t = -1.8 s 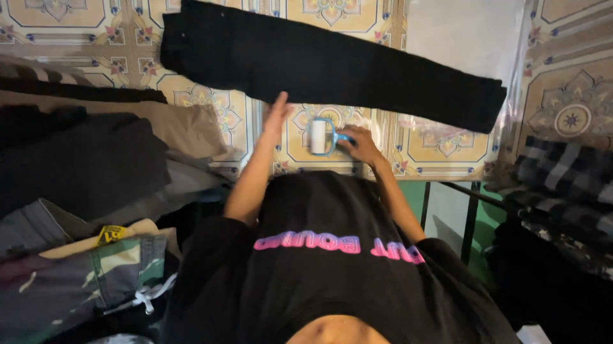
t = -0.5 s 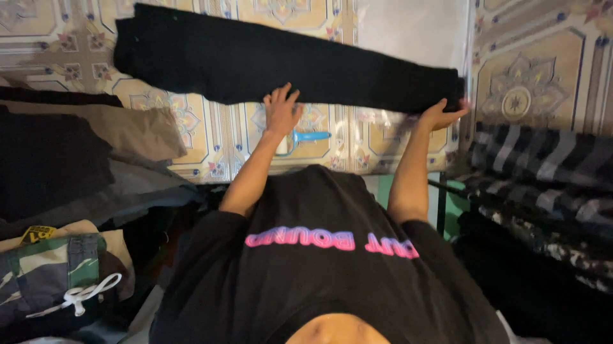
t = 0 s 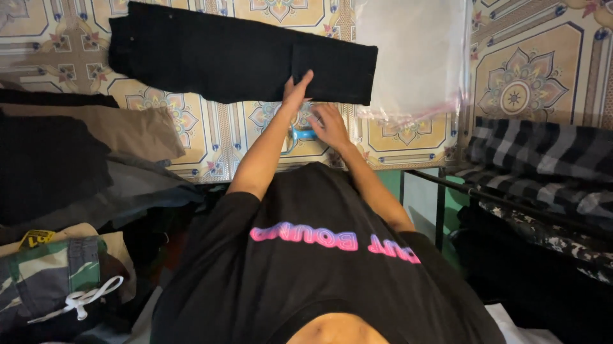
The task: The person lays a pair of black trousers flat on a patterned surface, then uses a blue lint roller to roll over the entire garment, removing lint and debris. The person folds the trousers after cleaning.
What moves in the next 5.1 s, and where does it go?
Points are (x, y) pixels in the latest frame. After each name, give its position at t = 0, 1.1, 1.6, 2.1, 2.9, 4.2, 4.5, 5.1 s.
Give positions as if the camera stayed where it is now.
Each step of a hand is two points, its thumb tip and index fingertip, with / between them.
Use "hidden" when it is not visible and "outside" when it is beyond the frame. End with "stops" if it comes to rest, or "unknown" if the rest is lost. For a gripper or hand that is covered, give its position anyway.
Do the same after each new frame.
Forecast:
blue lint roller: (298, 136) (378, 81) (351, 76) (334, 86) (324, 51) (318, 52) (322, 88) (328, 99)
left hand: (312, 71)/(307, 71) (308, 82)/(293, 56) (303, 93)/(301, 77) (301, 93)/(301, 78) (304, 92)/(302, 76) (299, 95)/(299, 81) (299, 95)/(297, 83) (288, 106)/(289, 86)
right hand: (307, 117)/(310, 112) (377, 98)/(384, 89) (353, 89)/(359, 81) (337, 103)/(338, 88) (323, 70)/(327, 53) (319, 71)/(319, 54) (327, 114)/(326, 91) (335, 119)/(335, 103)

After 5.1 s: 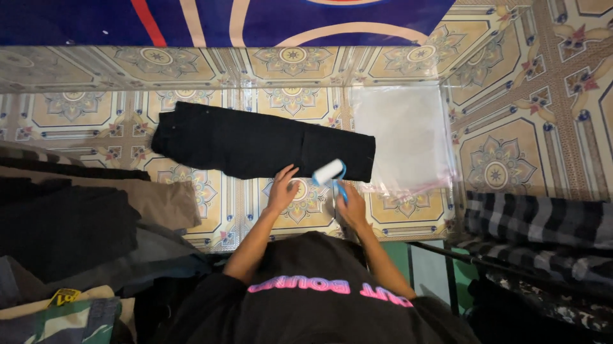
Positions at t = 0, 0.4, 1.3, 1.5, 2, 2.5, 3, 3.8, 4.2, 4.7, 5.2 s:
black trousers: (262, 143) (262, 143) (294, 145) (273, 146) stops
blue lint roller: (332, 177) (318, 204) (318, 205) (318, 205) (324, 193) (334, 159) (324, 134) (330, 163) (306, 128) (304, 154) (318, 178)
left hand: (297, 183)/(299, 167) (313, 182)/(318, 168) (314, 156)/(319, 152) (290, 136)/(299, 141) (284, 145)/(269, 132) (310, 172)/(305, 155) (304, 171)/(302, 157) (291, 187)/(292, 165) (301, 185)/(294, 163) (288, 170)/(280, 158) (288, 169)/(283, 157)
right hand: (339, 194)/(338, 180) (339, 198)/(339, 194) (377, 142)/(386, 136) (299, 173)/(302, 170) (333, 203)/(334, 194) (340, 169)/(343, 161) (325, 147)/(331, 138) (334, 175)/(338, 170) (306, 141)/(312, 130) (308, 160)/(313, 159) (328, 192)/(329, 188)

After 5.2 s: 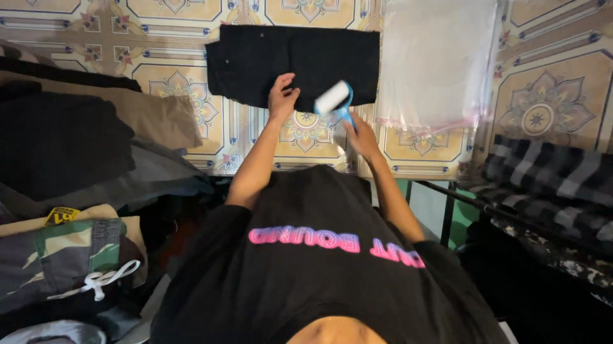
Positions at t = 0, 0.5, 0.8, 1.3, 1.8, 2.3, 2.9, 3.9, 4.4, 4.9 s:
black trousers: (294, 67) (294, 67) (292, 68) (313, 61) (335, 65) (339, 63) (335, 62) (322, 33) (313, 60) (310, 55)
blue lint roller: (335, 102) (307, 133) (308, 134) (308, 134) (308, 134) (308, 134) (308, 134) (308, 134) (307, 136) (330, 86)
left hand: (299, 88)/(294, 72) (281, 91)/(259, 76) (255, 74)/(229, 95) (276, 67)/(259, 48) (316, 99)/(324, 71) (286, 60)/(287, 50) (307, 57)/(305, 62) (301, 49)/(298, 45) (254, 60)/(257, 57) (278, 37)/(258, 17)
right hand: (345, 120)/(346, 114) (317, 126)/(315, 123) (284, 92)/(295, 65) (328, 72)/(328, 66) (376, 83)/(377, 80) (318, 80)/(319, 76) (358, 56)/(377, 29) (364, 66)/(361, 42) (317, 138)/(323, 123) (343, 105)/(340, 105)

